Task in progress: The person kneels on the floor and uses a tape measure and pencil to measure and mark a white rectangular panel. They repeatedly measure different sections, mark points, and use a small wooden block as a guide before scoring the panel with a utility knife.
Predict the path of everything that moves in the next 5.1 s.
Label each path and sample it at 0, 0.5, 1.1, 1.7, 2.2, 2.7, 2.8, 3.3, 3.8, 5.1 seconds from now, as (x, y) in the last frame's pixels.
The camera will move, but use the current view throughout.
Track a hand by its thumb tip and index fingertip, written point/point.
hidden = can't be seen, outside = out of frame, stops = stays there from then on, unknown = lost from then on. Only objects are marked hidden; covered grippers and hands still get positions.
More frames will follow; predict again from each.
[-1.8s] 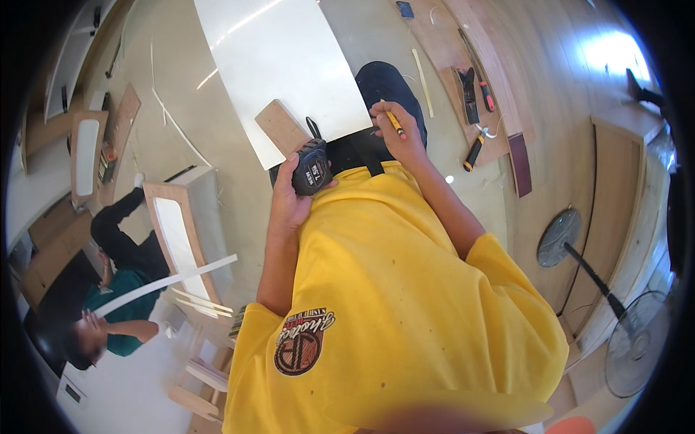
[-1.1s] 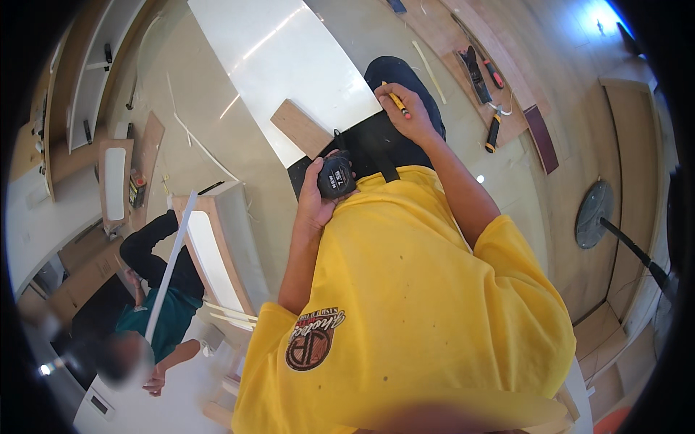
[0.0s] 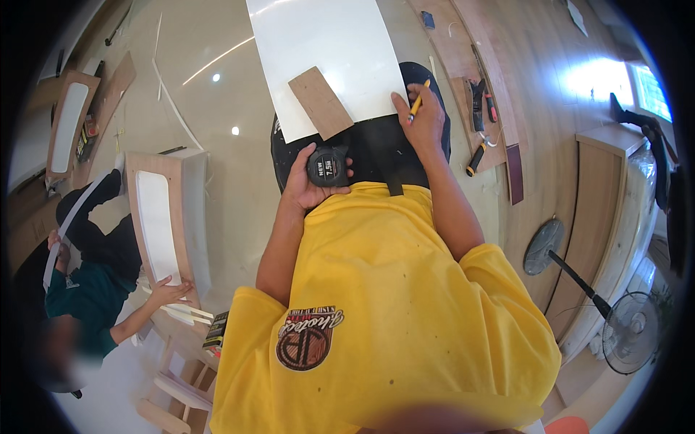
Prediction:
black tape measure: (327, 167) (327, 166) (327, 167) (329, 166) (329, 166) (330, 165) (331, 165) (329, 169) (354, 122) (329, 75)
yellow pencil: (418, 101) (402, 77) (400, 72) (401, 64) (394, 60) (391, 63) (388, 63) (391, 62) (392, 121) (406, 69)
left hand: (310, 144)/(343, 151) (311, 143)/(345, 149) (310, 143)/(344, 151) (313, 142)/(346, 149) (313, 143)/(346, 148) (315, 142)/(347, 148) (315, 142)/(347, 148) (314, 146)/(345, 149) (353, 113)/(363, 101) (341, 81)/(337, 68)
right hand: (394, 98)/(412, 90) (378, 80)/(401, 64) (378, 79)/(400, 60) (379, 73)/(400, 57) (375, 73)/(397, 57) (374, 75)/(393, 60) (374, 75)/(393, 60) (373, 73)/(392, 55) (371, 123)/(376, 105) (390, 61)/(396, 60)

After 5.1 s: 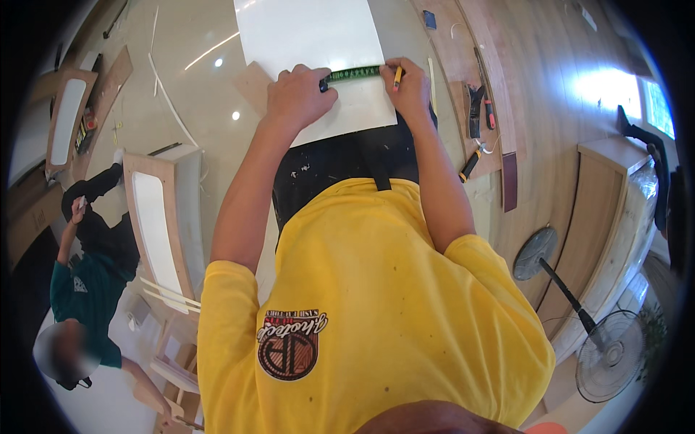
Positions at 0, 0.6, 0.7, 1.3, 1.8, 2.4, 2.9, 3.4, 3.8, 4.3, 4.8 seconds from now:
black tape measure: (318, 82) (320, 78) (326, 78) stops
yellow pencil: (399, 76) (400, 74) (399, 75) (413, 75) (390, 68) stops
left hand: (328, 91)/(326, 75) (332, 83)/(320, 83) stops
right hand: (382, 68)/(389, 66) (378, 69)/(385, 64) (379, 72)/(385, 66) (393, 56)/(394, 54) (369, 61)/(369, 64) stops

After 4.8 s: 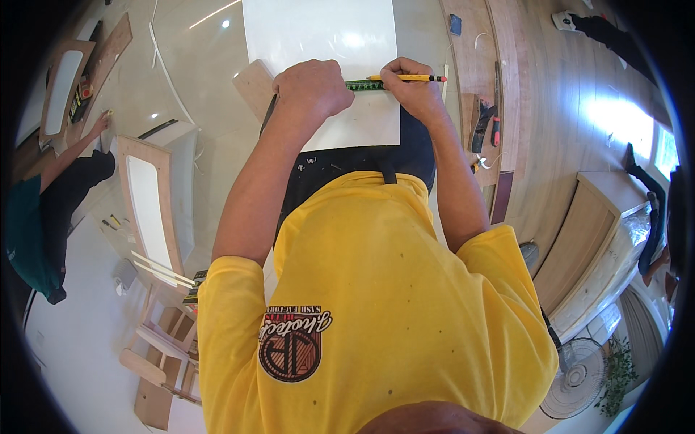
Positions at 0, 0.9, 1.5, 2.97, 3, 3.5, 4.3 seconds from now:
black tape measure: (338, 86) (337, 86) (335, 85) (306, 174) (302, 182) (287, 189) (269, 192)
yellow pencil: (406, 78) (407, 79) (454, 91) (439, 147) (436, 148) (299, 112) (470, 160)
left hand: (339, 96)/(321, 90) (339, 95)/(321, 89) (338, 95)/(321, 92) (322, 172)/(306, 146) (316, 183)/(301, 159) (294, 186)/(288, 168) (253, 179)/(268, 163)
right hand: (384, 73)/(385, 75) (383, 74)/(387, 76) (432, 61)/(420, 58) (413, 129)/(421, 122) (411, 132)/(419, 124) (276, 126)/(291, 86) (459, 144)/(478, 147)

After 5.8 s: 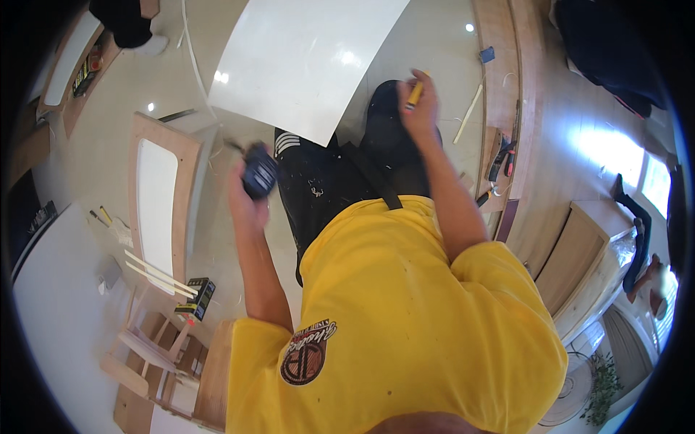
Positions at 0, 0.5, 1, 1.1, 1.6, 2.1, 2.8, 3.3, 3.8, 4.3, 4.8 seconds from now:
black tape measure: (258, 173) (422, 121) (407, 151) (403, 155) (304, 124) (301, 62) (311, 43) (207, 83) (187, 84) (192, 86) (185, 88)
yellow pencil: (416, 93) (456, 114) stops
left hand: (237, 160)/(254, 146) (429, 120)/(417, 117) (379, 141)/(385, 127) (313, 148)/(304, 126) (283, 136)/(288, 121) (266, 124)/(273, 126) (275, 109)/(272, 111) (187, 149)/(186, 152) (177, 142)/(176, 139) (177, 141)/(174, 139) (174, 143)/(170, 142)
right hand: (399, 86)/(413, 74) (450, 123)/(459, 106) (408, 147)/(395, 124) (422, 147)/(397, 123) (327, 137)/(298, 99) (323, 70)/(285, 58) (331, 50)/(297, 42) (228, 83)/(201, 82) (206, 82)/(183, 83) (215, 83)/(189, 81) (205, 88)/(180, 88)

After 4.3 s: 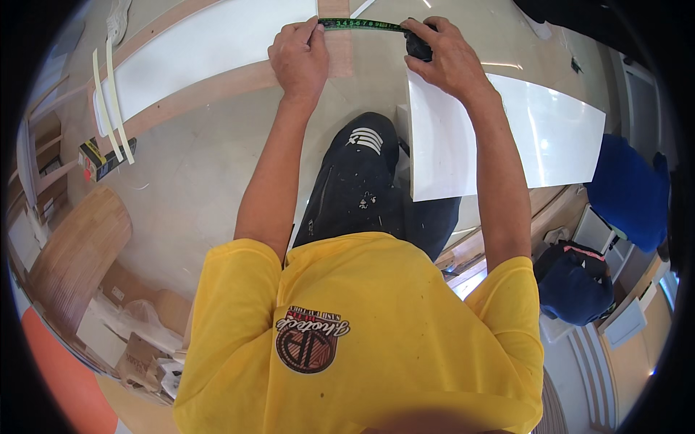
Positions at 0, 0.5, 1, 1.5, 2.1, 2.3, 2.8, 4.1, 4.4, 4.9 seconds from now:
black tape measure: (419, 41) (420, 38) (482, 170) (472, 150) (486, 195) (467, 247) (411, 259) (411, 259) (411, 259) hidden
small wooden block: hidden hidden hidden hidden hidden (420, 283) (420, 283) (368, 161) (380, 95) (376, 112)
yellow and black utility knife: hidden hidden hidden hidden hidden (433, 306) (391, 278) (383, 277) (442, 279) (452, 191)
left hand: (321, 28)/(317, 21) (318, 27)/(315, 19) (407, 137)/(402, 130) (394, 129)/(387, 124) (363, 126)/(347, 112) (408, 134)/(393, 112) (399, 123)/(388, 85) (405, 187)/(377, 140) (413, 107)/(389, 71) (407, 109)/(391, 90)
right hand: (414, 56)/(407, 23) (414, 54)/(404, 20) (473, 176)/(469, 145) (465, 162)/(459, 132) (461, 200)/(501, 181) (454, 237)/(471, 239) (378, 262)/(383, 272) (388, 276)/(389, 276) (442, 270)/(447, 266) (422, 185)/(442, 172)

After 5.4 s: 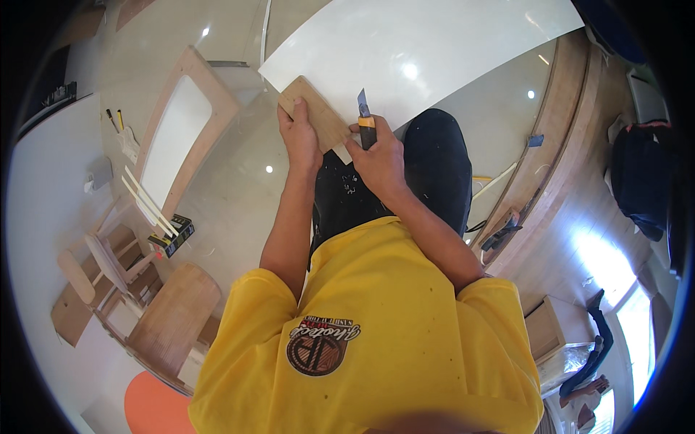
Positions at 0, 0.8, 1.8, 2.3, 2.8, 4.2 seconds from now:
small wooden block: (316, 114) (328, 107) (344, 90) (342, 89) (350, 79) (348, 67)
left hand: (297, 96)/(295, 89) (316, 96)/(298, 89) (326, 85)/(301, 78) (260, 99)/(234, 88) unknown
right hand: (347, 139)/(361, 124) (353, 132)/(366, 120) (363, 117)/(376, 106) (363, 114)/(376, 104) (365, 109)/(379, 98) (375, 95)/(386, 83)

